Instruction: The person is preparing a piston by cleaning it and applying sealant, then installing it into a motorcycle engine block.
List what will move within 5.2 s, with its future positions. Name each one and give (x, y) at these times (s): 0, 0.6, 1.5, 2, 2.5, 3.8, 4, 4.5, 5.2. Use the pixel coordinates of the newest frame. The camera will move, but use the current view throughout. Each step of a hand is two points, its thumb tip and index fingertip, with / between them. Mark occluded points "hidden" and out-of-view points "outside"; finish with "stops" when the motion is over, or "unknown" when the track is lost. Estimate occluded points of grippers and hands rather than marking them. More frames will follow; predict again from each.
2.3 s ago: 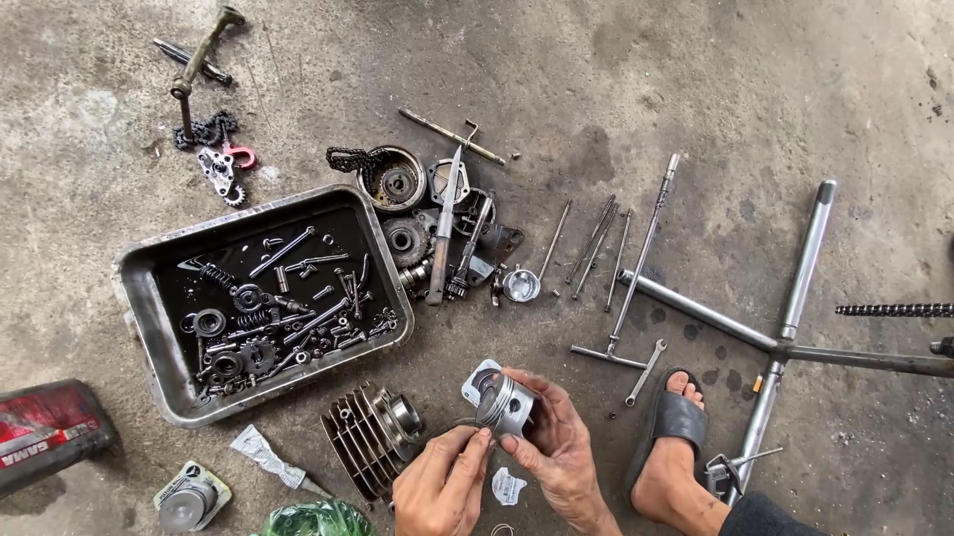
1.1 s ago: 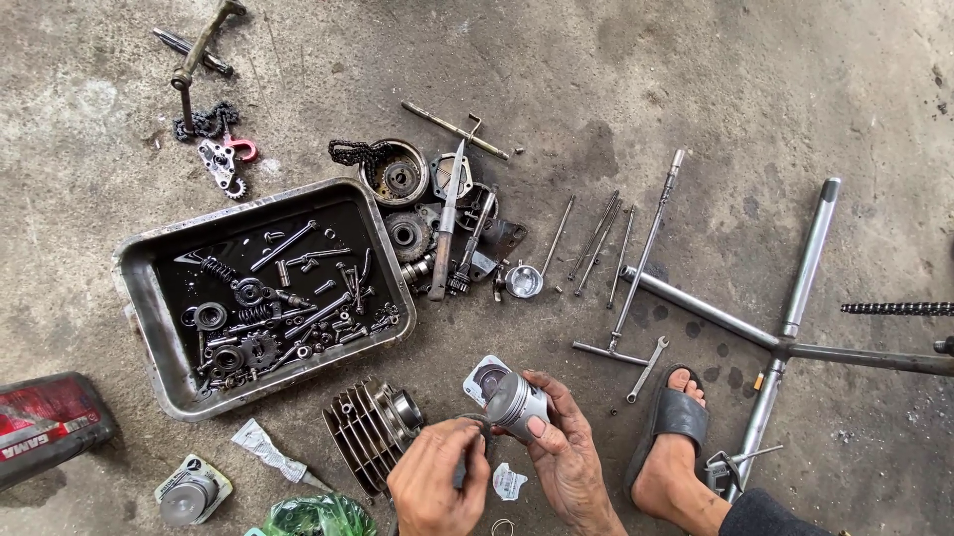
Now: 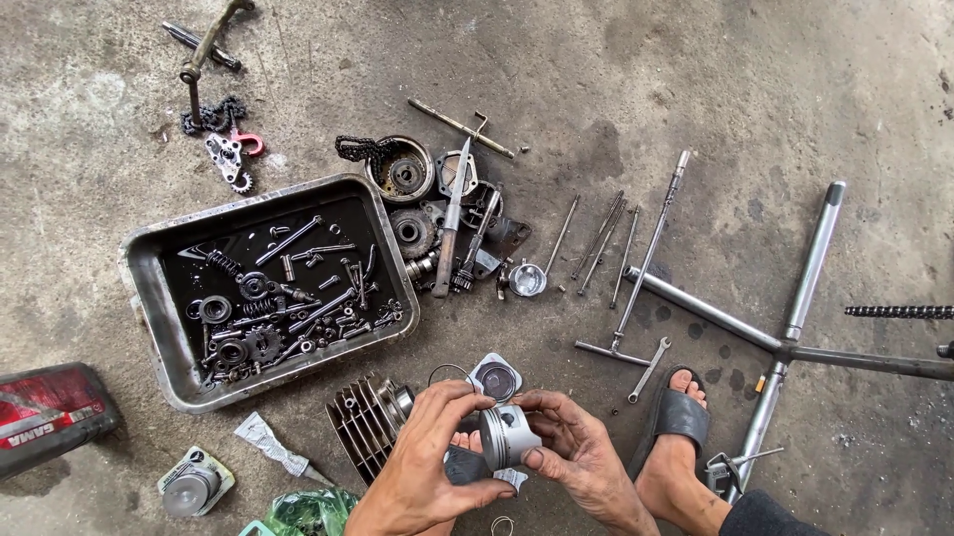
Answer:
silver piston: (508, 436) (512, 402) (504, 404) (502, 406) (516, 405) (519, 463) (519, 469) (515, 448) (529, 438)
thin steel piston ring: (452, 384) (435, 397) (467, 425) (466, 426) (473, 423) hidden hidden (503, 458) (514, 437)
left hand: (513, 495)/(491, 403) (454, 438)/(467, 403) (475, 433)/(475, 412) (479, 438)/(483, 421) (491, 440)/(485, 426) (481, 466)/(488, 459) (486, 473)/(490, 461) (513, 495)/(489, 443) (528, 482)/(512, 400)
right hand: (527, 455)/(517, 406) (523, 423)/(523, 381) (504, 428)/(520, 387) (508, 435)/(521, 391) (526, 417)/(519, 380) (535, 481)/(480, 435) (537, 489)/(478, 439) (523, 464)/(481, 413) (533, 449)/(523, 415)

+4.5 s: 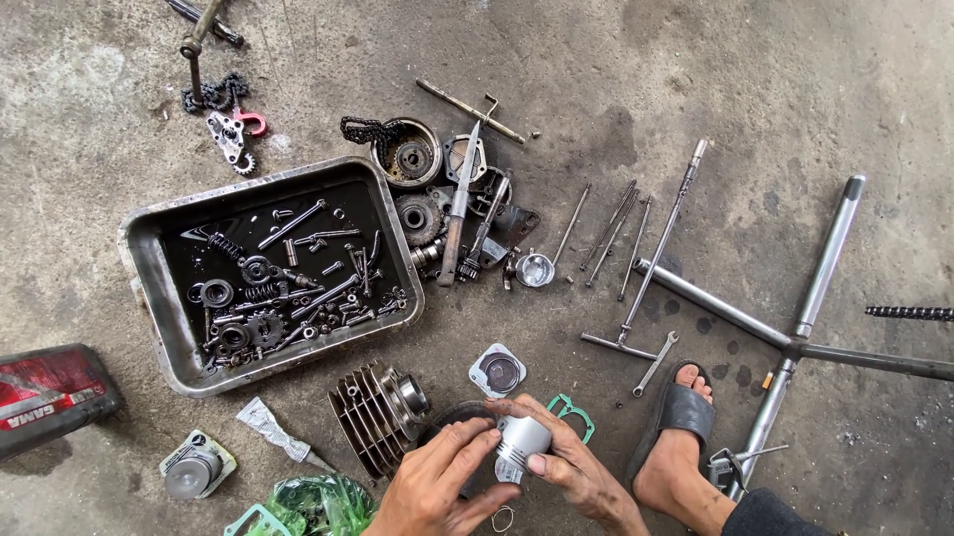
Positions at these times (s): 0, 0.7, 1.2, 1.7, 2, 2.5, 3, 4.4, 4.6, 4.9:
silver piston: (522, 444) (534, 431) (574, 395) (553, 401) (550, 401) (533, 401) (529, 404) stops
thin steel piston ring: (510, 453) (519, 430) hidden hidden hidden hidden hidden hidden hidden hidden
thin steel piston ring: hidden hidden hidden hidden hidden (506, 400) (499, 417) (489, 427) stops
left hand: (519, 490)/(496, 438) (532, 475)/(518, 392) (491, 396)/(496, 391) (497, 390)/(492, 395) (492, 393)/(491, 394) (498, 409)/(504, 380) (498, 423)/(501, 405) (499, 442)/(509, 425) (500, 443)/(508, 424) (511, 444)/(504, 430)
right hand: (531, 461)/(487, 406) (538, 442)/(528, 407) (573, 395)/(574, 374) (550, 402)/(550, 380) (547, 403)/(548, 379) (541, 411)/(538, 371) (535, 415)/(533, 373) (544, 414)/(537, 377) (545, 415)/(537, 378) (550, 427)/(539, 381)

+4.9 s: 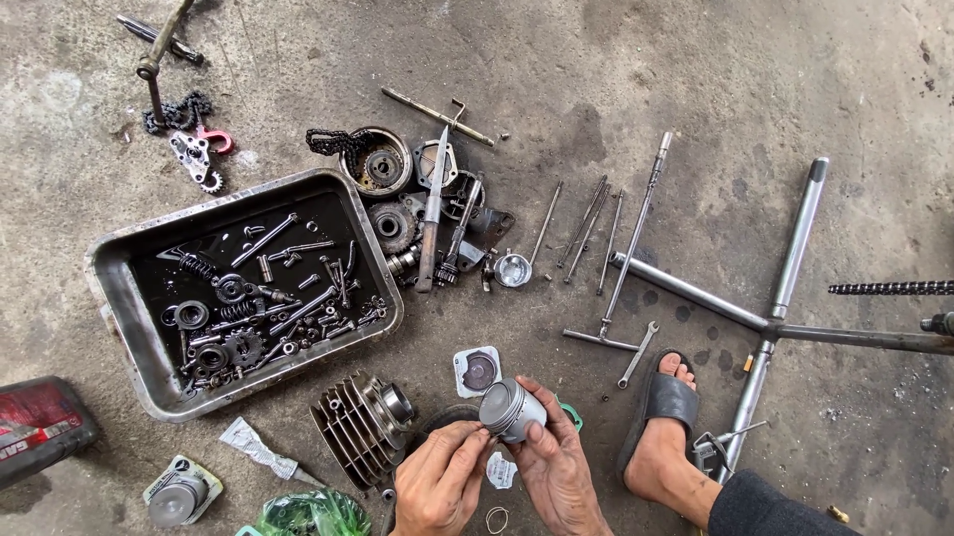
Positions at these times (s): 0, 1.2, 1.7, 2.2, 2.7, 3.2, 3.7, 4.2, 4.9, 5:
silver piston: (511, 409) (506, 458) (503, 450) (504, 440) (498, 438) (553, 434) (555, 408) (558, 409) (515, 383) (505, 383)
thin steel piston ring: (473, 430) hidden (494, 459) (489, 444) (484, 441) hidden hidden hidden hidden hidden
white square piston ring packet: (477, 371) (477, 371) (477, 371) (477, 371) (477, 371) (477, 371) (478, 363) (479, 362) (457, 360) (456, 359)
left hand: (490, 446)/(483, 432) (487, 465)/(491, 441) (487, 462)/(480, 448) (503, 481)/(473, 408) (495, 469)/(481, 407) (501, 423)/(488, 408) (480, 389)/(480, 391) (481, 380)/(477, 386) (473, 377)/(476, 383) (466, 382)/(469, 381)
right hand: (530, 426)/(519, 381) (521, 477)/(484, 408) (510, 473)/(479, 417) (508, 468)/(502, 426) (510, 457)/(497, 421) (551, 427)/(545, 410) (558, 409)/(558, 390) (561, 405)/(559, 389) (491, 375)/(491, 371) (479, 377)/(483, 369)

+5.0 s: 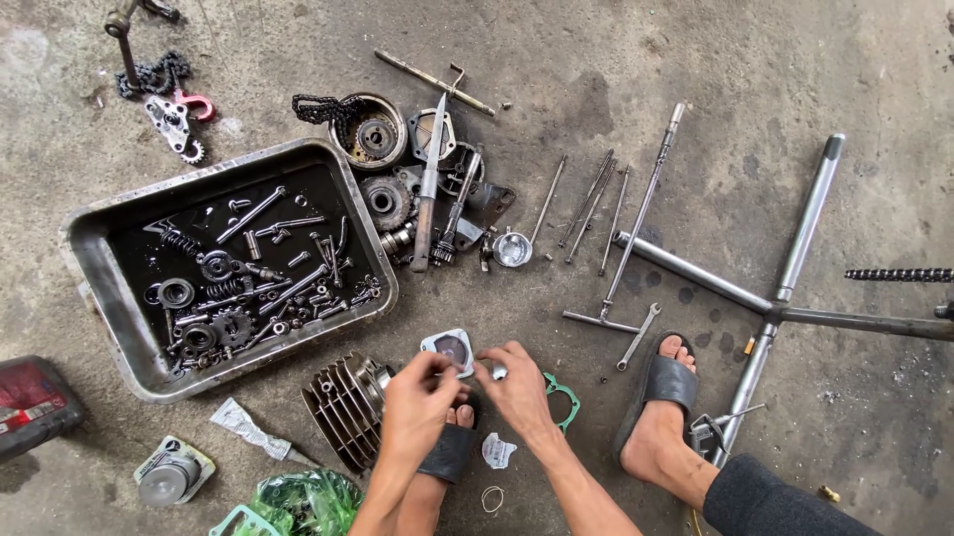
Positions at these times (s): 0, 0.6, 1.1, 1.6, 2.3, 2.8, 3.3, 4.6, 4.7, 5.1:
silver piston: (499, 372) hidden hidden (515, 366) (514, 436) (522, 395) (505, 391) (496, 400) stops
dark piston ring: (444, 378) (413, 395) (429, 402) (449, 397) (484, 388) (406, 429) (391, 466) (482, 471) stops
left hand: (459, 374)/(462, 373) (395, 415)/(397, 419) (435, 424)/(424, 419) (447, 387)/(451, 389) (456, 403)/(468, 397) (415, 455)/(428, 445) (421, 493)/(409, 507) (463, 441)/(458, 457) (462, 444)/(454, 458) (456, 443)/(454, 450)
right hand: (473, 366)/(477, 358) (451, 371)/(449, 361) (467, 367)/(472, 358) (496, 357)/(501, 358) (507, 408)/(505, 407) (552, 405)/(522, 362) (543, 393)/(495, 377) (483, 451)/(516, 375) (482, 451)/(519, 376) (488, 450)/(527, 377)

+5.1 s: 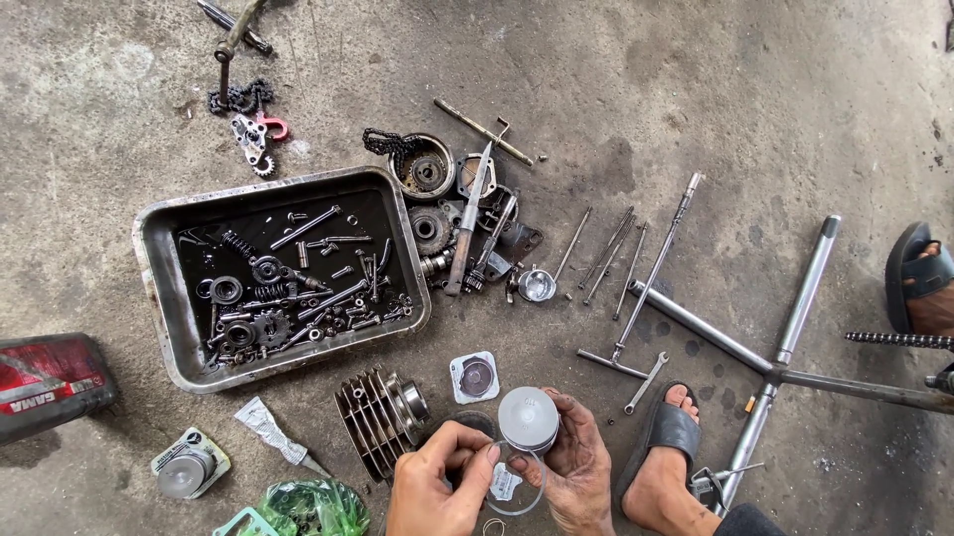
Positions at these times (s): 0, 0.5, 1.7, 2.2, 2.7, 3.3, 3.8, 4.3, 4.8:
silver piston: (528, 420) (512, 422) (519, 458) (522, 495) (522, 503) (518, 500) (506, 466) (512, 447) (580, 382)
dark piston ring: (511, 478) (491, 458) (485, 468) (490, 504) (489, 522) (484, 526) (494, 472) (499, 450) hidden
left hand: (493, 450)/(490, 458) (466, 430)/(461, 403) (477, 466)/(487, 449) (480, 488)/(490, 479) (488, 506)/(488, 500) (487, 509)/(489, 499) (525, 517)/(483, 441) (513, 482)/(495, 418) (471, 401)/(471, 411)
right hand: (516, 465)/(555, 400) (526, 458)/(528, 400) (552, 430)/(503, 416) (541, 463)/(496, 461) (522, 467)/(489, 483) (519, 469)/(481, 473) (519, 453)/(494, 426) (530, 444)/(510, 419) (594, 393)/(586, 362)

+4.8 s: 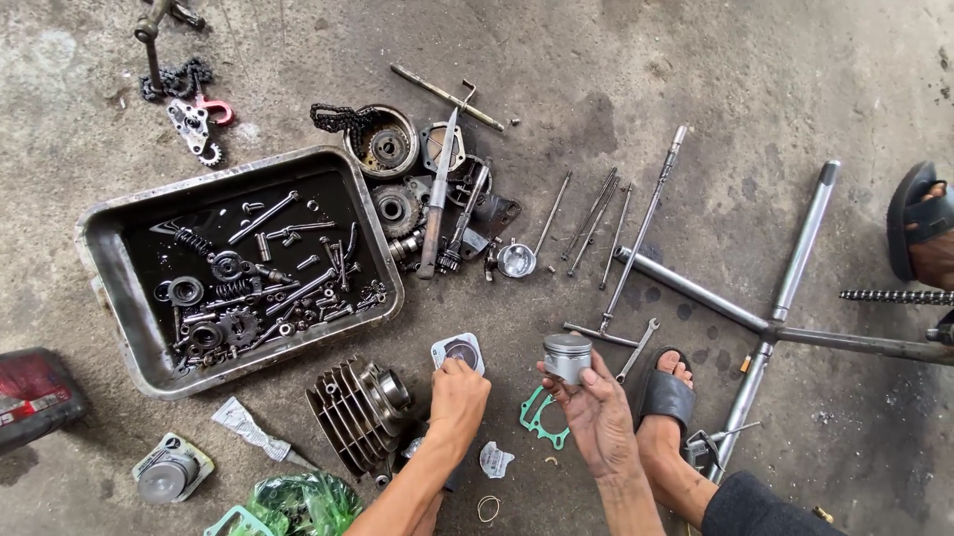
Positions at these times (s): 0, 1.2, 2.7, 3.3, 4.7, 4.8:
silver piston: (566, 360) (537, 380) (520, 395) (501, 401) (518, 397) (517, 397)
shiny chrome piston ring: (461, 356) (475, 469) (493, 450) (483, 418) (474, 446) (474, 447)
left hand: (461, 383)/(461, 392) (488, 465)/(483, 465) (470, 424)/(468, 440) (485, 445)/(472, 380) (454, 409)/(463, 437) (455, 409)/(463, 438)
right hand: (580, 371)/(573, 338) (529, 419)/(564, 343) (519, 441)/(543, 376) (529, 420)/(515, 376) (500, 438)/(546, 377) (500, 437)/(545, 377)

